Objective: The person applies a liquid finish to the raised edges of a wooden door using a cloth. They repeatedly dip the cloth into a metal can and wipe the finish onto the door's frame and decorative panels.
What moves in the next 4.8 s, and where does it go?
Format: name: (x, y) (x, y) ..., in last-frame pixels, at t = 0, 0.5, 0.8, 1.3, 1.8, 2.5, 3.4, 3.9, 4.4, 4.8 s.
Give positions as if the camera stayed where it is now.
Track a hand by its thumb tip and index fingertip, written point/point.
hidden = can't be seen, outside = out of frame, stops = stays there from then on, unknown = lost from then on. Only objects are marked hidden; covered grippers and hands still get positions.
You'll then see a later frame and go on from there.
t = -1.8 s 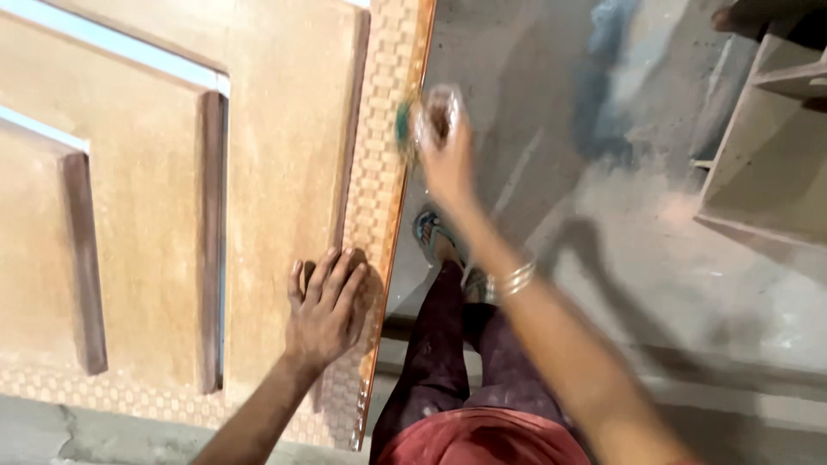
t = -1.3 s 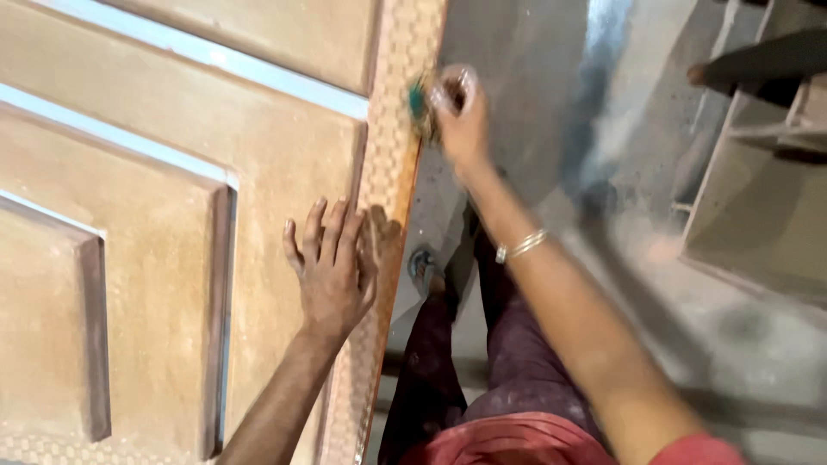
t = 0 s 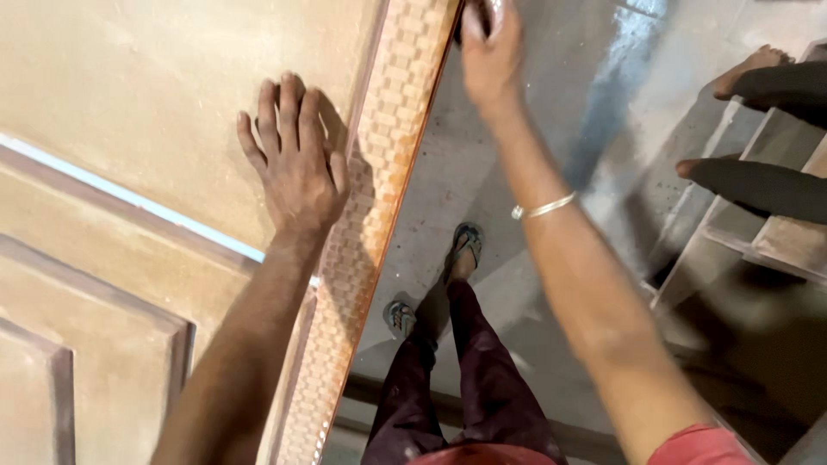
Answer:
finish-soaked brown and green cloth wad: hidden (357, 357) (326, 456) outside outside (373, 280) outside outside hidden outside
left hand: (327, 145)/(309, 89) (335, 204)/(307, 162) (275, 425)/(261, 406) outside outside outside/(266, 437) outside outside outside outside

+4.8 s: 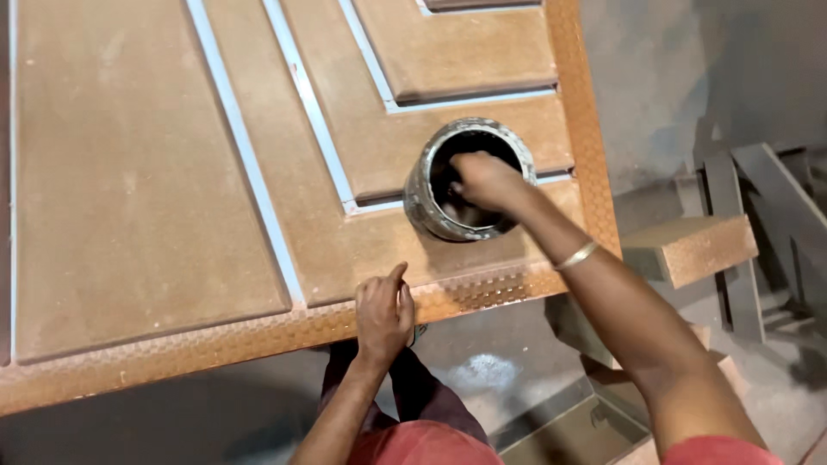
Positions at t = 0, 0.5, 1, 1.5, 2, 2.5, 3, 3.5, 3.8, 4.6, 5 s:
finish-soaked brown and green cloth wad: (459, 196) (512, 166) (464, 277) (431, 299) (417, 299) (345, 317) (332, 318) (558, 270) (548, 272) (527, 274) (435, 319)
left hand: (404, 289)/(402, 263) (399, 303)/(398, 278) (318, 317)/(316, 295) (302, 292)/(308, 257) (304, 287)/(318, 251) (306, 286)/(312, 251) (316, 273)/(321, 245) (430, 284)/(445, 269) (499, 270)/(507, 252) (536, 266)/(530, 239) (559, 259)/(535, 229)
right hand: (459, 181)/(452, 169) (538, 171)/(529, 162) (473, 296)/(469, 256) (427, 324)/(417, 293) (415, 326)/(411, 293) (363, 333)/(354, 310) (330, 344)/(325, 329) (558, 294)/(551, 272) (406, 329)/(406, 311) (534, 295)/(534, 275) (437, 325)/(435, 309)

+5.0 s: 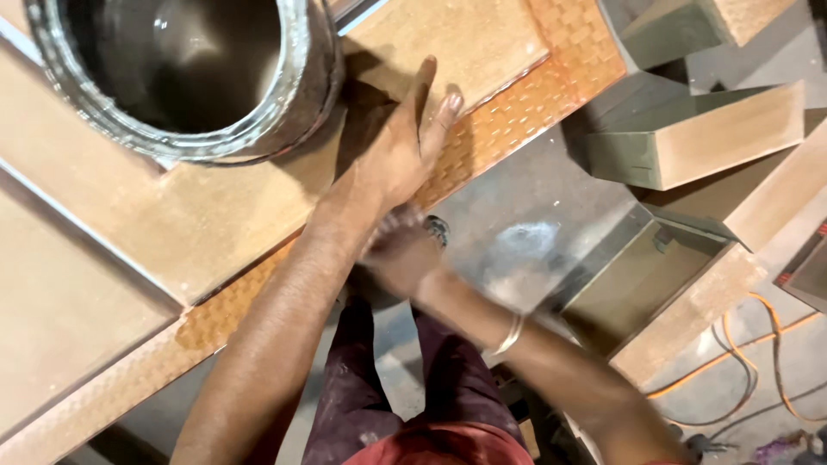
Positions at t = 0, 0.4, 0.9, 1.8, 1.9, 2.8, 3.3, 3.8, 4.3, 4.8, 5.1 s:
finish-soaked brown and green cloth wad: (372, 245) (456, 144) (362, 196) (558, 82) (491, 132) (211, 340) (175, 345) (169, 347) (60, 419) (109, 400) (80, 414)
left hand: (456, 101)/(424, 63) (279, 224)/(280, 192) (116, 251)/(127, 232) (180, 272)/(176, 243) (136, 302)/(140, 270) outside outside (13, 352)/outside outside outside outside
right hand: (375, 252)/(370, 233) (477, 176)/(456, 149) (425, 211)/(397, 201) (580, 118)/(551, 78) (510, 177)/(477, 146) (234, 369)/(188, 350) (165, 343)/(177, 321) (161, 345)/(177, 330) (64, 431)/(74, 416) (106, 426)/(104, 392) (92, 440)/(74, 413)

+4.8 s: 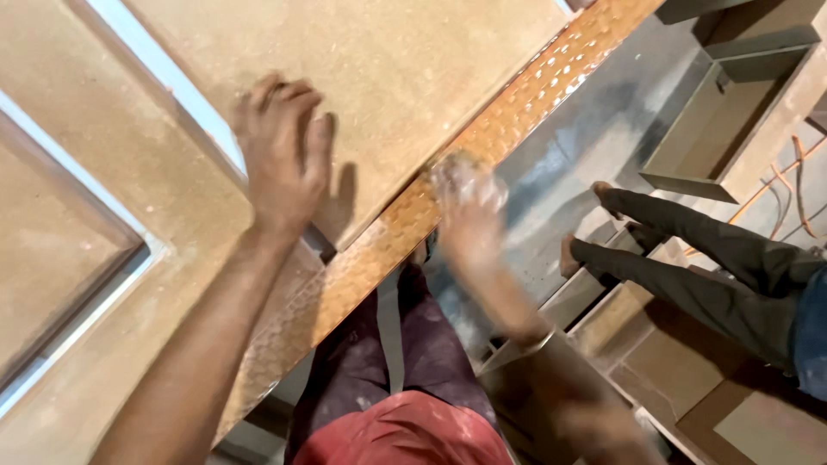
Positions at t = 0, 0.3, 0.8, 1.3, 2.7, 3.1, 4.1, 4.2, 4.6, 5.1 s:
finish-soaked brown and green cloth wad: (448, 177) (404, 211) (381, 247) (396, 233) (468, 178) (374, 265) (590, 21) (587, 36) (507, 88) (374, 239)
left hand: (322, 118)/(319, 104) (292, 173)/(273, 134) (312, 187)/(289, 146) (330, 170)/(321, 142) (341, 178)/(327, 145) (340, 174)/(325, 143) (380, 94)/(363, 67) (413, 70)/(396, 42) (425, 56)/(409, 20) (420, 43)/(407, 5)
right hand: (444, 211)/(443, 169) (424, 234)/(396, 212) (408, 275)/(369, 256) (390, 224)/(407, 213) (477, 170)/(480, 164) (411, 264)/(387, 243) (588, 75)/(577, 25) (580, 91)/(558, 39) (521, 129)/(499, 99) (399, 262)/(370, 253)

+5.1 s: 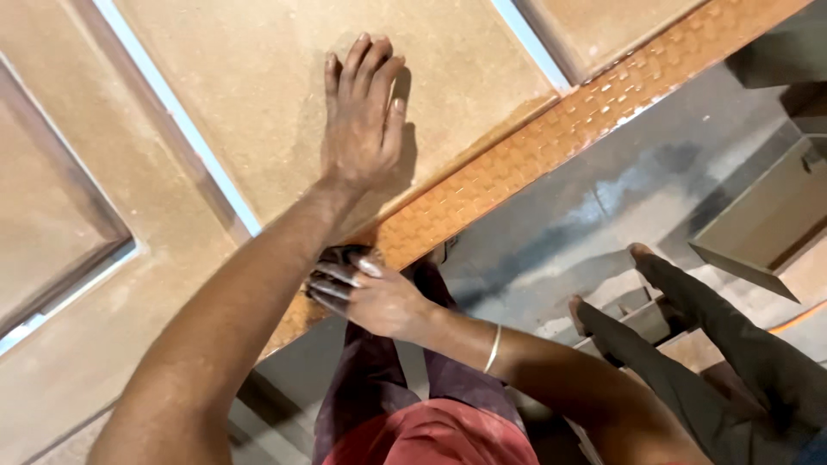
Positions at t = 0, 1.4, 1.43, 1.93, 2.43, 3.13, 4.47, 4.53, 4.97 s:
finish-soaked brown and green cloth wad: (336, 269) (463, 198) (425, 221) (673, 44) (557, 123) outside outside outside hidden
open metal can: hidden hidden hidden hidden outside outside (645, 43) (590, 93) (371, 306)
left hand: (397, 95)/(394, 56) (413, 113)/(404, 58) (415, 113)/(406, 58) (412, 124)/(406, 59) (429, 102)/(410, 46) outside (592, 98)/(520, 30) (545, 155)/(472, 93) (348, 358)/(272, 340)
right hand: (355, 296)/(329, 281) (462, 241)/(443, 205) (427, 264)/(412, 229) (673, 101)/(665, 52) (535, 164)/(533, 117) outside outside outside/(807, 7) (356, 304)/(344, 289)

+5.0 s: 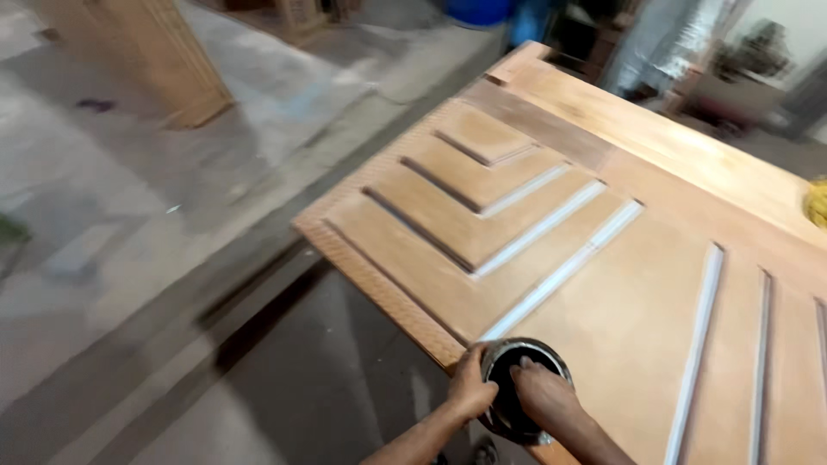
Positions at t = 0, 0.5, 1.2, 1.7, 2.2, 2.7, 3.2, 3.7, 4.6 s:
finish-soaked brown and green cloth wad: hidden hidden (469, 263) (452, 267) (433, 272) (412, 276) (419, 268) (408, 322) (422, 336)
open metal can: (523, 390) (486, 331) (474, 280) (448, 357) (414, 464) (435, 297) (447, 239) (442, 224) (438, 216)
left hand: (488, 384)/(481, 344) (460, 332)/(449, 300) (456, 264)/(472, 247) unknown
right hand: (522, 382)/(519, 376) (478, 328)/(472, 327) (459, 266)/(461, 255) (467, 398)/(475, 394) (427, 429)/(429, 433) (410, 278)/(424, 281) (430, 271)/(441, 266) (407, 322)/(420, 328) (424, 335)/(432, 343)

